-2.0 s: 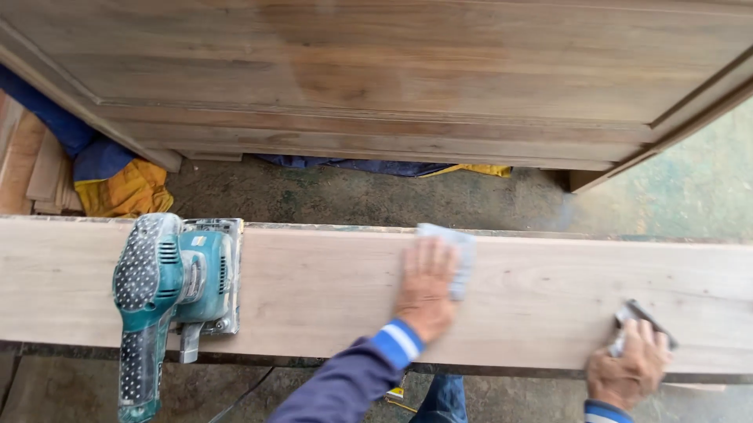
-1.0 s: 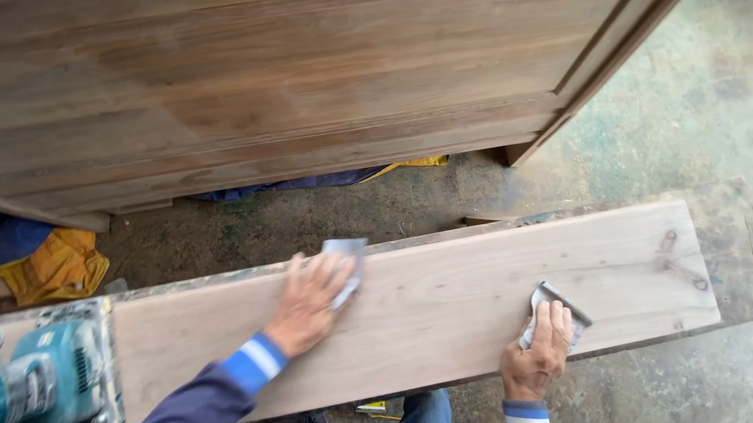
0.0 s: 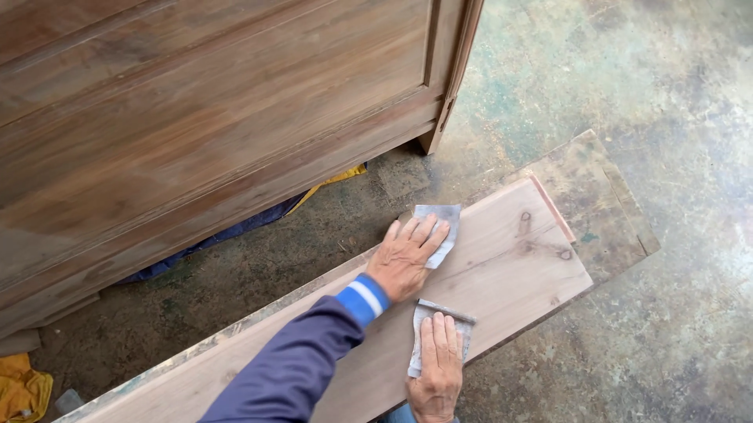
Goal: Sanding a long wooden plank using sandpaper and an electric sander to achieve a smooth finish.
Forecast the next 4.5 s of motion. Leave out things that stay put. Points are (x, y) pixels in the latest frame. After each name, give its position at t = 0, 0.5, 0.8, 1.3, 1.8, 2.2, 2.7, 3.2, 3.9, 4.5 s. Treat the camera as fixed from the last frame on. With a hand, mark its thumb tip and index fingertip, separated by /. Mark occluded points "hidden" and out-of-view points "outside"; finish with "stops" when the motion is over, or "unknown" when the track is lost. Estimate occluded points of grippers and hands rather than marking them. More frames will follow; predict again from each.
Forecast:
flat gray sandpaper sheet: (435, 233) (524, 189) (425, 248) (448, 240) (483, 207) (522, 186) (241, 324) (343, 293) (366, 292) (315, 308)
curled sandpaper sheet with blue print: (441, 336) (529, 305) (532, 303) (529, 301) (531, 300) (529, 298) (511, 297) (506, 301) (507, 301) (515, 300)
left hand: (417, 267)/(434, 230) (506, 217)/(530, 182) (414, 271)/(443, 237) (440, 261)/(468, 227) (469, 236)/(496, 198) (501, 214)/(528, 182) (246, 343)/(258, 304) (339, 321)/(359, 285) (358, 314)/(383, 281) (301, 338)/(317, 296)
right hand: (434, 345)/(440, 316) (510, 321)/(517, 290) (512, 321)/(520, 289) (511, 316)/(518, 287) (511, 315)/(520, 286) (508, 309)/(516, 284) (492, 306)/(499, 282) (485, 312)/(493, 285) (485, 310)/(494, 284) (496, 308)/(500, 284)

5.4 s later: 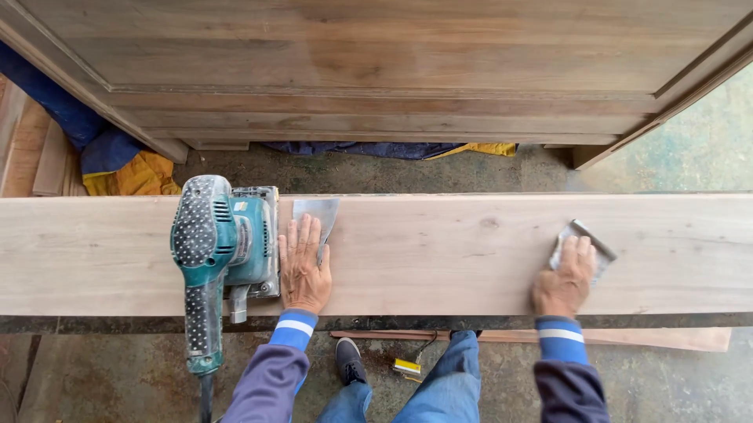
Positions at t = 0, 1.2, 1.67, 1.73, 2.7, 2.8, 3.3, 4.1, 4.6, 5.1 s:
flat gray sandpaper sheet: (314, 228) (303, 236) (299, 234) (297, 236) (295, 239) (295, 239) (296, 237) (287, 234) (272, 225) (272, 249)
curled sandpaper sheet with blue print: (581, 253) (428, 299) (490, 301) (410, 290) (532, 250) (482, 248) (550, 271) (324, 276) (334, 290) (486, 291)
left hand: (326, 247)/(315, 218) (307, 252)/(302, 225) (304, 251)/(299, 226) (303, 252)/(298, 226) (302, 254)/(295, 230) (301, 253)/(293, 229) (302, 254)/(294, 230) (292, 254)/(301, 250) (273, 252)/(279, 225) (275, 271)/(273, 238)
right hand: (541, 249)/(548, 234) (422, 306)/(426, 284) (473, 303)/(481, 282) (409, 302)/(398, 275) (489, 254)/(493, 236) (458, 255)/(465, 236) (515, 270)/(519, 255) (324, 296)/(299, 274) (346, 304)/(329, 275) (465, 301)/(465, 277)

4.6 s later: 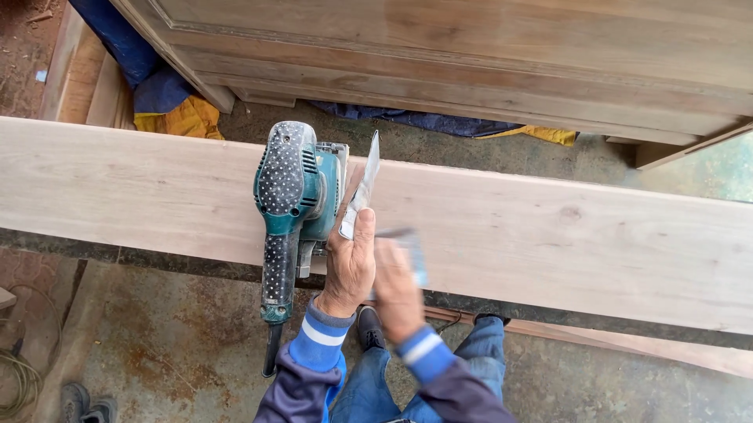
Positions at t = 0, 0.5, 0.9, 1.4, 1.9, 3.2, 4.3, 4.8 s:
flat gray sandpaper sheet: (364, 186) (360, 211) (388, 221) (521, 270) (589, 280) (412, 208) stops
curled sandpaper sheet with blue print: (397, 261) (557, 285) (540, 274) (652, 299) (714, 300) (683, 328) (712, 331) (742, 327)
left hand: (365, 214)/(367, 187) (363, 235)/(360, 200) (391, 249)/(384, 209) (515, 294)/(520, 251) (556, 302)/(579, 262) (426, 239)/(421, 199) stops
right hand: (405, 277)/(394, 246) (531, 292)/(536, 267) (522, 282)/(523, 255) (632, 306)/(644, 284) (685, 310)/(698, 285) (635, 316)/(650, 302) (651, 301)/(671, 297) (676, 301)/(697, 292)

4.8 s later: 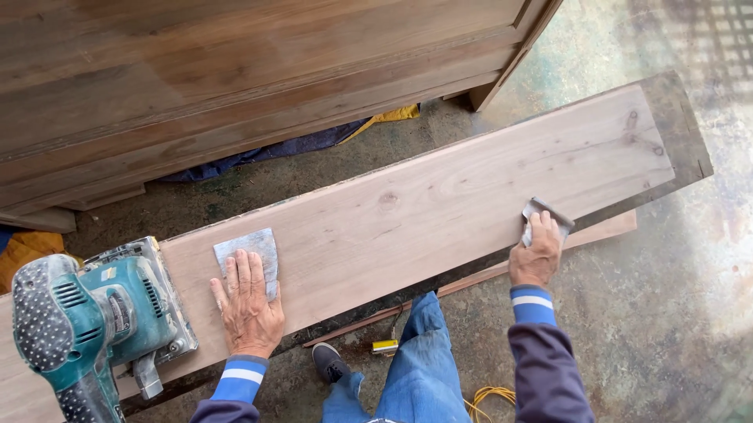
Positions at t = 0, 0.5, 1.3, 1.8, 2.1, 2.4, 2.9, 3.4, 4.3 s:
flat gray sandpaper sheet: (247, 263) (224, 277) (203, 302) (203, 300) (204, 299) (202, 299) (199, 298) (299, 268) (383, 267)
curled sandpaper sheet with blue print: (546, 227) (504, 219) (316, 240) (402, 209) (297, 273) (406, 238) (484, 238) (516, 223) (556, 207)
left hand: (276, 285)/(251, 253) (258, 290)/(227, 266) (223, 315)/(193, 289) (224, 313)/(194, 289) (223, 315)/(192, 289) (225, 314)/(194, 289) (223, 311)/(194, 288) (322, 284)/(307, 250) (379, 299)/(389, 258)
right hand: (501, 228)/(511, 214) (461, 223)/(469, 211) (314, 253)/(305, 227) (381, 223)/(378, 201) (303, 291)/(271, 273) (383, 246)/(385, 237) (444, 242)/(451, 227) (485, 225)/(494, 214) (539, 215)/(542, 202)

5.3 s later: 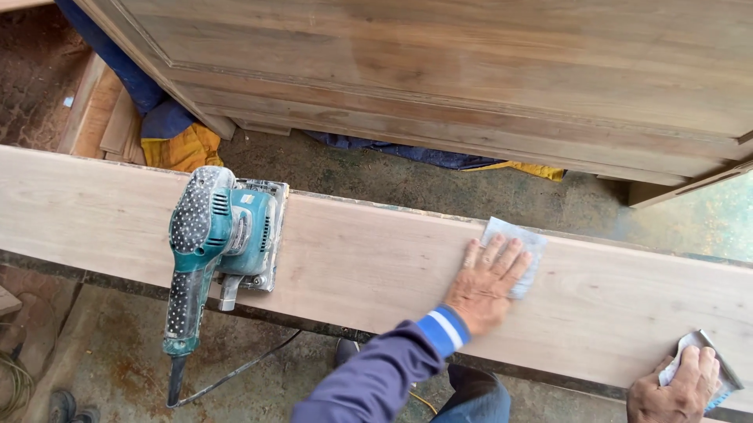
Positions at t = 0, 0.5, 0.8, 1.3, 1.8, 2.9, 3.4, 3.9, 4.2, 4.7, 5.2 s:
flat gray sandpaper sheet: (512, 255) (311, 272) (312, 269) (311, 269) (308, 272) (543, 245) (677, 265) outside outside outside outside
curled sandpaper sheet with blue print: (700, 369) (411, 242) (447, 231) (421, 228) (340, 210) outside outside outside outside outside outside
left hand: (497, 286)/(507, 241) (340, 294)/(320, 262) (335, 297)/(321, 257) (335, 293)/(320, 257) (334, 293)/(319, 256) (543, 263)/(551, 222) (667, 283)/(691, 248) outside outside outside outside
right hand: (673, 372)/(687, 362) (412, 261)/(405, 221) (433, 250)/(415, 222) (426, 250)/(401, 221) (348, 234)/(326, 205) (732, 389)/(750, 366) outside outside outside outside outside

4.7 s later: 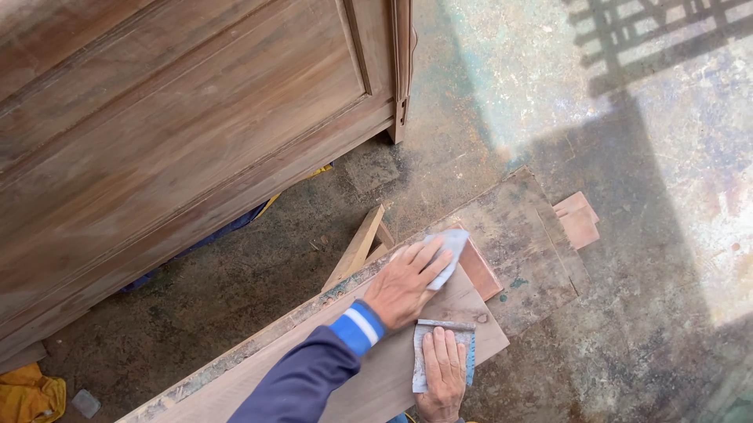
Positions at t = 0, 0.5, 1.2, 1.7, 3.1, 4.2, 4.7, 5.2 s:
flat gray sandpaper sheet: (441, 257) (439, 255) (347, 315) (185, 407) (199, 377) (180, 410) (181, 422) outside
curled sandpaper sheet with blue print: (444, 356) (444, 354) (438, 354) outside (408, 363) (330, 384) (411, 418) (384, 422)
left hand: (430, 294)/(443, 257) (428, 296)/(439, 256) (338, 344)/(351, 312) outside/(198, 406) (210, 403)/(207, 377) outside/(193, 407) outside/(193, 416) outside/(187, 419)
right hand: (423, 360)/(429, 336) (423, 358)/(429, 333) (420, 354)/(423, 332) outside (388, 363)/(393, 347) (319, 390)/(314, 371) (386, 413)/(389, 401) outside/(362, 413)

